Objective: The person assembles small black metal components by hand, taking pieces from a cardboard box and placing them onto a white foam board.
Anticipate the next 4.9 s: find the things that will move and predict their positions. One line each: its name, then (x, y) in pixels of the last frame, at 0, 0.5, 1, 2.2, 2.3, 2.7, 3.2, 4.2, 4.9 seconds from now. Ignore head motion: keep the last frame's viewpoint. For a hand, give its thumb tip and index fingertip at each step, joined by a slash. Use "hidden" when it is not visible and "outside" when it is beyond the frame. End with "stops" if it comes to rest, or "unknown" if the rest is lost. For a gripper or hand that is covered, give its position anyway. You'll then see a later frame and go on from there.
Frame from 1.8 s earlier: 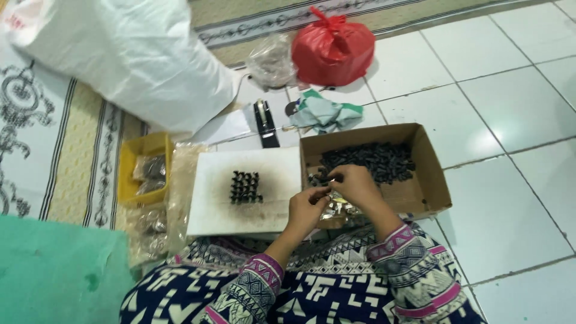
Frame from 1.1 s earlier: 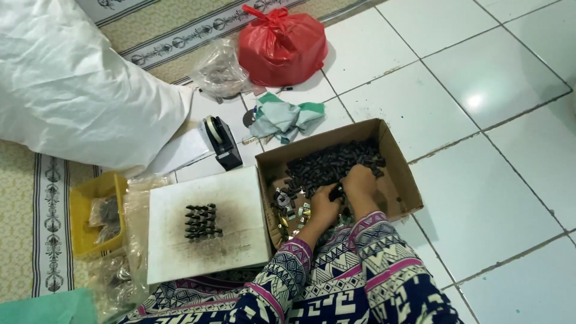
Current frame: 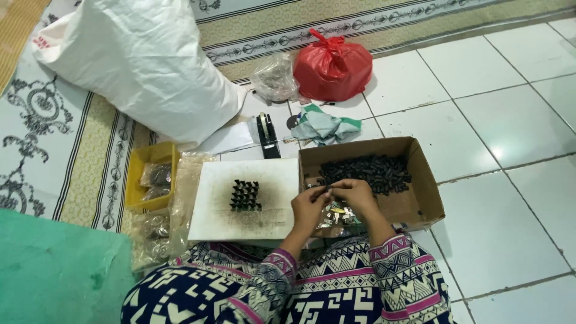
small black flared metal component: (328, 188) (283, 215) (278, 213) (278, 212) (278, 214) (283, 218) (281, 206) (255, 199) (252, 203)
left hand: (327, 195)/(325, 189) (274, 225)/(273, 218) (265, 221)/(264, 217) (265, 222)/(266, 214) (266, 223)/(267, 214) (273, 225)/(274, 217) (265, 213)/(264, 199) (232, 201)/(242, 190) (257, 199)/(261, 190)
right hand: (329, 192)/(332, 189) (282, 219)/(284, 216) (276, 217)/(279, 213) (274, 216)/(273, 214) (275, 218)/(274, 217) (279, 221)/(277, 219) (277, 213)/(276, 202) (254, 201)/(254, 196) (274, 200)/(271, 192)

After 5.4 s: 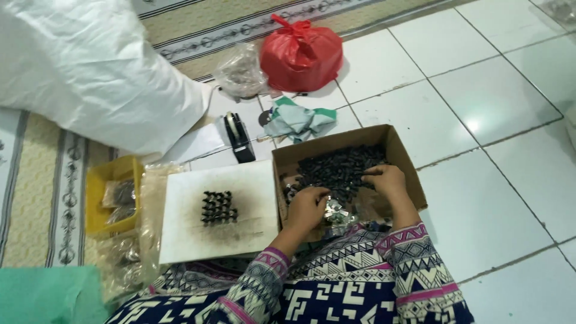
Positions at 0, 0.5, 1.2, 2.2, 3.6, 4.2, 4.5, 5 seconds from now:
small black flared metal component: hidden hidden (327, 177) (261, 224) (259, 228) (247, 210) (245, 198) (238, 201)
left hand: (324, 199)/(328, 191) (357, 185)/(358, 173) (328, 179)/(325, 172) (249, 235)/(250, 228) (246, 236)/(247, 232) (233, 224)/(234, 215) (209, 217)/(213, 197) (217, 218)/(220, 194)
right hand: (364, 179)/(366, 173) (367, 171)/(373, 177) (332, 177)/(331, 180) (253, 232)/(250, 225) (250, 234)/(252, 232) (242, 221)/(241, 211) (238, 204)/(238, 197) (235, 205)/(233, 197)

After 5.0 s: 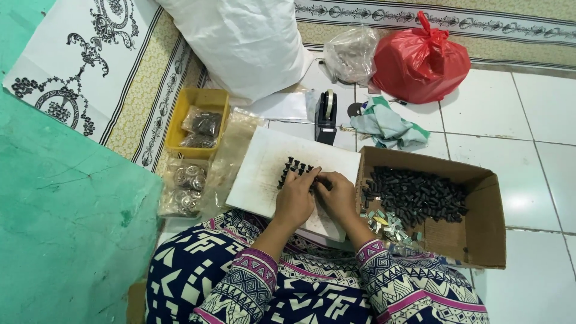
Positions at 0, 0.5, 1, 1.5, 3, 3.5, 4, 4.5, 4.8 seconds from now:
left hand: (306, 191)/(318, 170) (348, 213)/(359, 199) (412, 229)/(415, 220) (423, 222)/(428, 208) (329, 224)/(326, 215) (323, 219)/(321, 207) (323, 221)/(323, 211) (320, 216)/(323, 206) (320, 212)/(323, 201)
right hand: (318, 185)/(319, 178) (354, 201)/(348, 193) (441, 221)/(440, 218) (438, 215)/(434, 217) (343, 216)/(344, 210) (332, 213)/(332, 209) (333, 220)/(333, 216) (332, 219)/(330, 210) (329, 211)/(328, 203)

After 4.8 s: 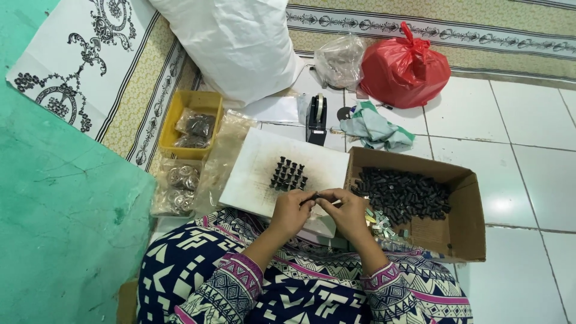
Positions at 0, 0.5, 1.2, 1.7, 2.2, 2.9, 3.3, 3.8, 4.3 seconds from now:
small black flared metal component: (315, 196) (309, 179) (306, 180) stops
small black flared metal component: hidden hidden hidden hidden hidden hidden (387, 201) (326, 216) (318, 210)
left hand: (311, 202)/(314, 192) (293, 186)/(306, 157) (308, 188)/(323, 169) (383, 217)/(391, 211) (411, 230)/(414, 214) (404, 222)/(408, 207) (385, 209)/(391, 196) (322, 222)/(323, 214) (317, 217)/(314, 209)
right hand: (320, 201)/(320, 194) (316, 181)/(316, 175) (327, 186)/(324, 178) (411, 210)/(412, 203) (420, 214)/(418, 211) (421, 207)/(425, 206) (386, 207)/(385, 202) (331, 216)/(328, 217) (322, 213)/(322, 208)

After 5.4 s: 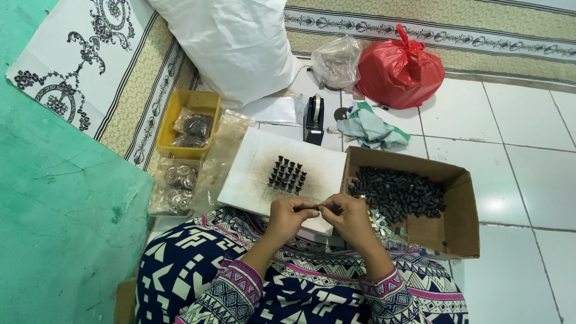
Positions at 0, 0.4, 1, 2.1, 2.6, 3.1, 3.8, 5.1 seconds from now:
small black flared metal component: (318, 207) (317, 208) (318, 207) (314, 169) (310, 166) (307, 171) stops
left hand: (315, 213)/(314, 204) (316, 215)/(315, 205) (318, 211)/(317, 203) (305, 165)/(317, 154) (303, 167)/(317, 151) (345, 188)/(356, 178) (406, 223)/(410, 213) (350, 209)/(349, 202)
right hand: (322, 210)/(323, 207) (327, 211)/(323, 206) (324, 206)/(323, 205) (319, 169)/(320, 163) (318, 169)/(317, 160) (366, 181)/(366, 172) (408, 209)/(408, 204) (348, 203)/(349, 196)

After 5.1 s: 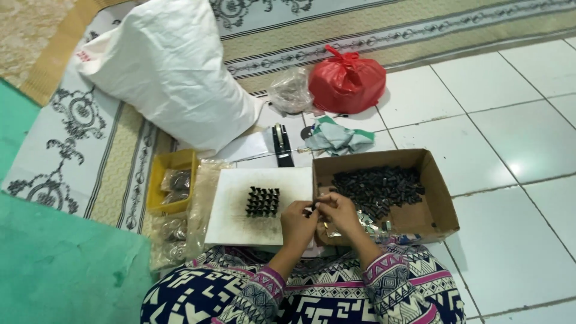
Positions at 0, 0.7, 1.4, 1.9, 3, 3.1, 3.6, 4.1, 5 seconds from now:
small black flared metal component: (313, 207) (286, 231) (283, 228) (282, 228) (289, 229) (291, 229) (291, 233) (277, 220) (281, 210)
left hand: (316, 212)/(313, 205) (286, 240)/(284, 233) (283, 236)/(282, 228) (282, 235)/(281, 228) (284, 234)/(285, 227) (286, 235)/(286, 227) (284, 232)/(285, 226) (272, 226)/(274, 219) (280, 232)/(278, 224)
right hand: (317, 206)/(318, 200) (288, 232)/(290, 228) (286, 228)/(288, 224) (286, 226)/(286, 224) (294, 231)/(293, 227) (296, 227)/(295, 226) (291, 230)/(293, 229) (277, 223)/(281, 217) (282, 215)/(280, 206)

